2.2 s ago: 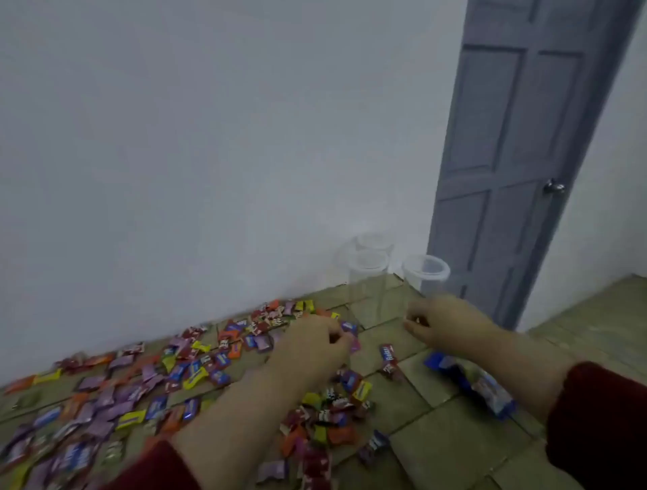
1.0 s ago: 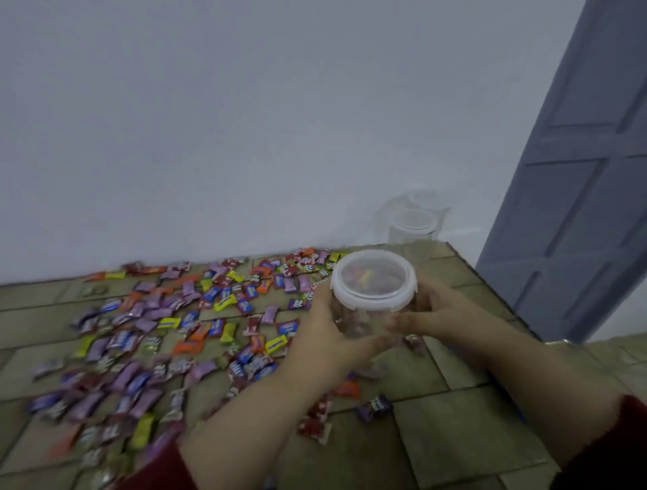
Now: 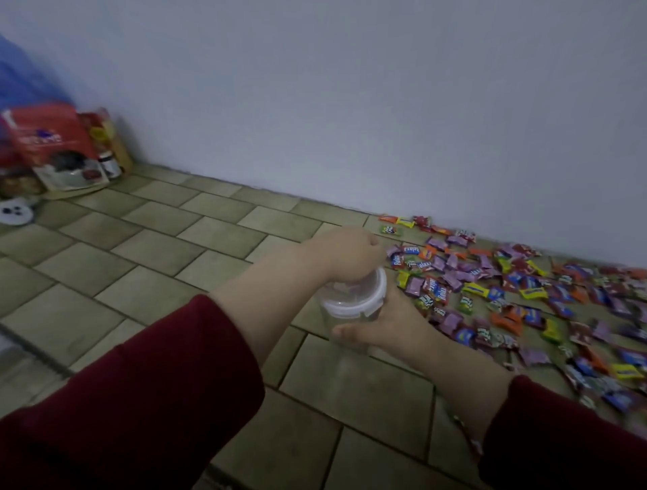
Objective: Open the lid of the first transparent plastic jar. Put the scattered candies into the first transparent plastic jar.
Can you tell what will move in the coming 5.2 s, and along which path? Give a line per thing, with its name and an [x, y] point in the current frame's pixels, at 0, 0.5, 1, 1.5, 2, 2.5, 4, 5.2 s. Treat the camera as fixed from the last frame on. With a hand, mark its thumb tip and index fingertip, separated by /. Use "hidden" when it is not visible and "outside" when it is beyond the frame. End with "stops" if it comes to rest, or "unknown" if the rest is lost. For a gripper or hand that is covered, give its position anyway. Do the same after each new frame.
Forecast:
clear plastic jar: [350, 319] [357, 320] [351, 323] [350, 321] [349, 319] [357, 310] [355, 290] [368, 295]
round white-rimmed clip lid: [353, 292] [362, 286] [357, 293] [347, 260] [361, 274] [363, 269] [302, 273] [296, 275]
left hand: [376, 247]/[366, 266] [387, 243]/[373, 259] [400, 245]/[386, 254] [339, 305]/[357, 270] [363, 296]/[379, 254] [331, 280]/[345, 253] [313, 289]/[307, 273] [482, 367]/[465, 346]
right hand: [336, 331]/[350, 268] [334, 331]/[345, 282] [335, 337]/[340, 291] [340, 299]/[337, 294] [333, 320]/[347, 276] [340, 331]/[346, 287] [345, 326]/[361, 273] [511, 371]/[500, 351]

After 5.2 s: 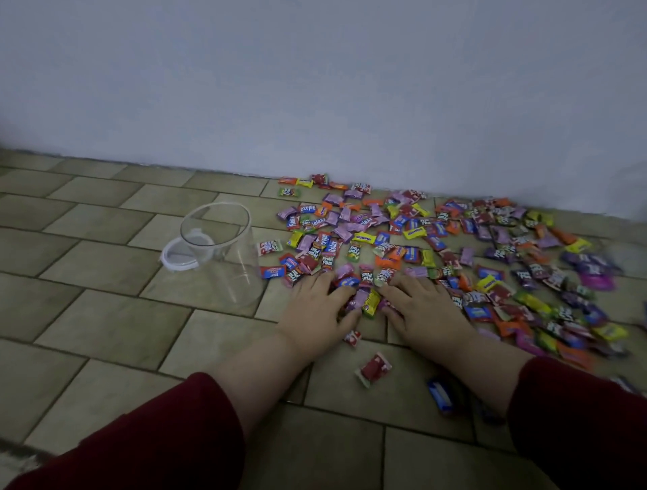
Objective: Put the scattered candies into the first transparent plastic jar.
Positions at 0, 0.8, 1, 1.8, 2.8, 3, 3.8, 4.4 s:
handful of wrapped candies: [344, 293] [225, 179] [234, 194] [242, 281] stops
handful of wrapped candies: [399, 290] [342, 197] [305, 171] [222, 187] [237, 270] stops
handful of wrapped candies: hidden hidden hidden hidden hidden hidden [350, 278] [225, 176]
handful of wrapped candies: hidden hidden hidden hidden hidden hidden [400, 266] [318, 204]
left hand: [357, 308]/[350, 292] [237, 154]/[218, 183] [237, 185]/[223, 187] [246, 254]/[217, 209] [391, 360]/[353, 274] [388, 323]/[349, 257] [362, 278]/[352, 274] [240, 173]/[236, 168]
right hand: [382, 307]/[380, 291] [330, 165]/[337, 182] [293, 141]/[294, 160] [186, 171]/[199, 188] [450, 449]/[428, 349] [425, 357]/[420, 302] [395, 261]/[392, 254] [302, 173]/[298, 171]

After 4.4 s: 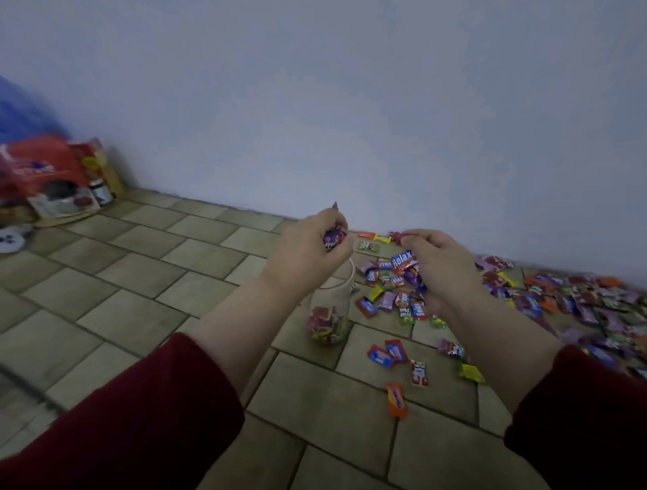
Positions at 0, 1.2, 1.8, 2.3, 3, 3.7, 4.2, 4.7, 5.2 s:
clear plastic jar: [328, 301] [319, 299] [321, 292] [328, 295] [328, 295] [328, 295] [328, 295] [319, 292] [328, 281]
handful of wrapped candies: [334, 236] hidden [325, 313] [325, 313] [325, 313] hidden hidden hidden hidden
handful of wrapped candies: [408, 267] [318, 275] [324, 301] [324, 301] [324, 301] hidden hidden hidden hidden
handful of wrapped candies: hidden hidden hidden hidden [415, 318] [356, 234] [321, 287] hidden hidden
handful of wrapped candies: hidden hidden hidden hidden [462, 320] [440, 255] [371, 226] [306, 258] [321, 250]
left hand: [349, 237]/[346, 231] [340, 305]/[316, 263] [339, 313]/[296, 270] [438, 373]/[411, 312] [427, 319]/[411, 310] [370, 231]/[353, 227] [350, 272]/[312, 232] [341, 301]/[314, 258] [347, 298]/[316, 255]
right hand: [400, 239]/[398, 237] [299, 257]/[300, 264] [378, 265]/[371, 272] [451, 338]/[462, 299] [446, 324]/[449, 312] [424, 238]/[424, 246] [363, 201]/[362, 220] [298, 258]/[298, 256] [371, 272]/[363, 263]

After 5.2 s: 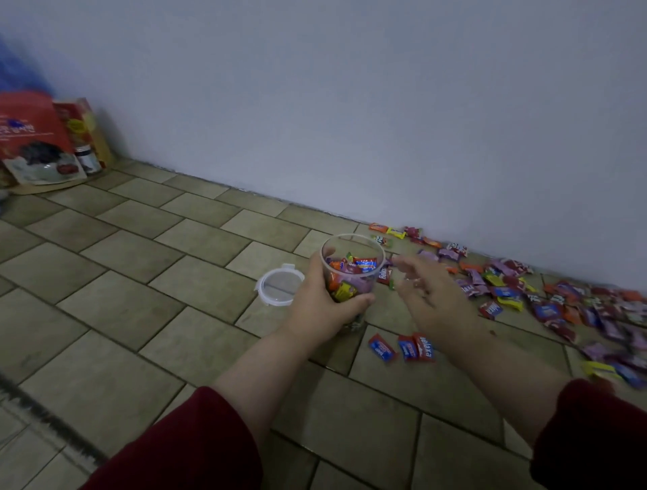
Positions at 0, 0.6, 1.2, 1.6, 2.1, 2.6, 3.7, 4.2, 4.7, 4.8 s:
clear plastic jar: [351, 281] [340, 262] [360, 261] [365, 266] [356, 277] [360, 275] [358, 265] [371, 263] [378, 279] [379, 277]
handful of wrapped candies: hidden [399, 272] [399, 282] [427, 198] [358, 234] [356, 253] [365, 245] [365, 245] hidden hidden
handful of wrapped candies: hidden hidden hidden hidden hidden hidden [408, 298] [410, 285] [377, 244] [377, 244]
left hand: [371, 301]/[337, 250] [360, 281]/[328, 232] [381, 283]/[343, 232] [376, 283]/[358, 238] [369, 279]/[350, 244] [371, 278]/[352, 242] [362, 271]/[343, 233] [371, 272]/[355, 234] [379, 285]/[366, 242] [378, 284]/[365, 240]
right hand: [400, 275]/[391, 263] [355, 292]/[374, 254] [396, 278]/[397, 275] [413, 187]/[415, 192] [352, 242]/[341, 235] [365, 242]/[356, 252] [384, 321]/[389, 310] [403, 288]/[407, 290] [363, 238]/[364, 241] [371, 230]/[370, 236]

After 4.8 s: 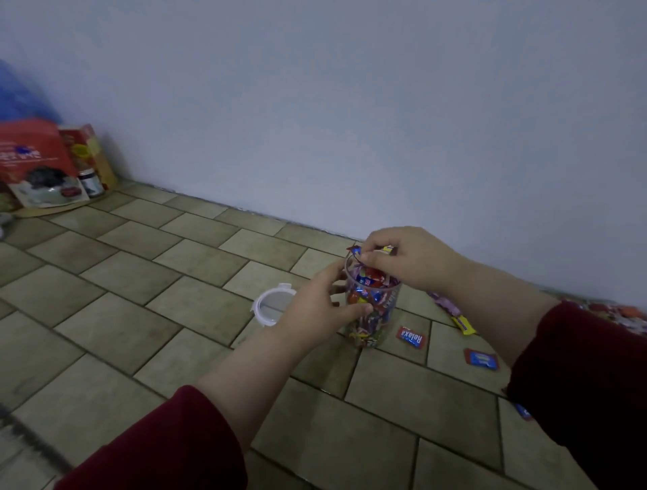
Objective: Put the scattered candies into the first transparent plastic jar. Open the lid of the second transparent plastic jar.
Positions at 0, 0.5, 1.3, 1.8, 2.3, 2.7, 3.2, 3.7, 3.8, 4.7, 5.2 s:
clear plastic jar: [370, 299] [370, 300] [345, 263] [326, 243] stops
clear plastic jar: hidden hidden hidden hidden outside outside outside outside [574, 368] [462, 370] [462, 375]
round white-rimmed clip lid: hidden hidden hidden hidden outside outside outside outside [613, 329] [503, 339] [491, 349]
left hand: [371, 305]/[358, 260] [371, 306]/[358, 261] [360, 278]/[331, 237] [344, 259]/[302, 226] [605, 404]/[602, 402] outside outside outside/[639, 328] [629, 415]/[560, 322] [494, 405]/[455, 330] [493, 411]/[460, 325]
right hand: [363, 251]/[362, 257] [376, 242]/[361, 237] [404, 328]/[382, 298] [403, 310]/[387, 292] outside/[641, 396] outside outside outside [626, 362]/[621, 315] [493, 274]/[491, 305] [474, 295]/[475, 298]

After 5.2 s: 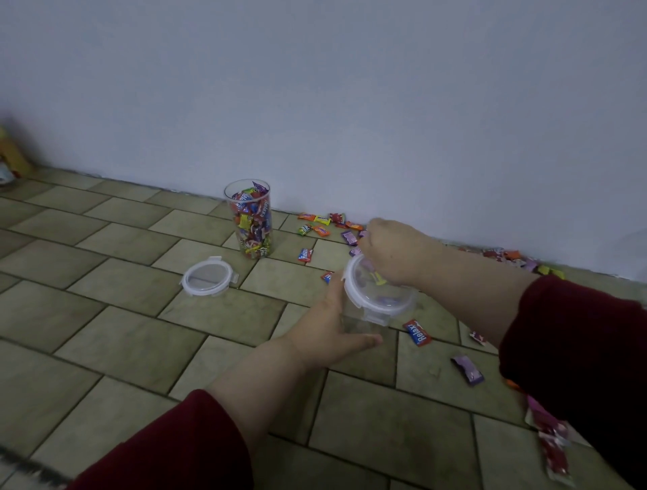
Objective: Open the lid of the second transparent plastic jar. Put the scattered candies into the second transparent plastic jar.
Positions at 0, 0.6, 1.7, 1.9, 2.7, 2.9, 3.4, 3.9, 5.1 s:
clear plastic jar: [366, 315] [366, 320] [250, 294] [267, 294] [278, 297] stops
round white-rimmed clip lid: [380, 287] [385, 304] [270, 292] [256, 291] stops
handful of wrapped candies: hidden hidden hidden hidden hidden hidden hidden [508, 315] [490, 316]
handful of wrapped candies: hidden hidden hidden hidden hidden hidden hidden [606, 349] [546, 332]
left hand: [380, 337]/[359, 271] [373, 342]/[359, 263] [259, 323]/[231, 269] [278, 327]/[252, 277] [462, 355]/[423, 299] [472, 343]/[455, 292] [557, 385]/[546, 327] [530, 346]/[526, 316] [500, 315]/[484, 313]
right hand: [364, 244]/[369, 247] [326, 252]/[350, 272] unknown

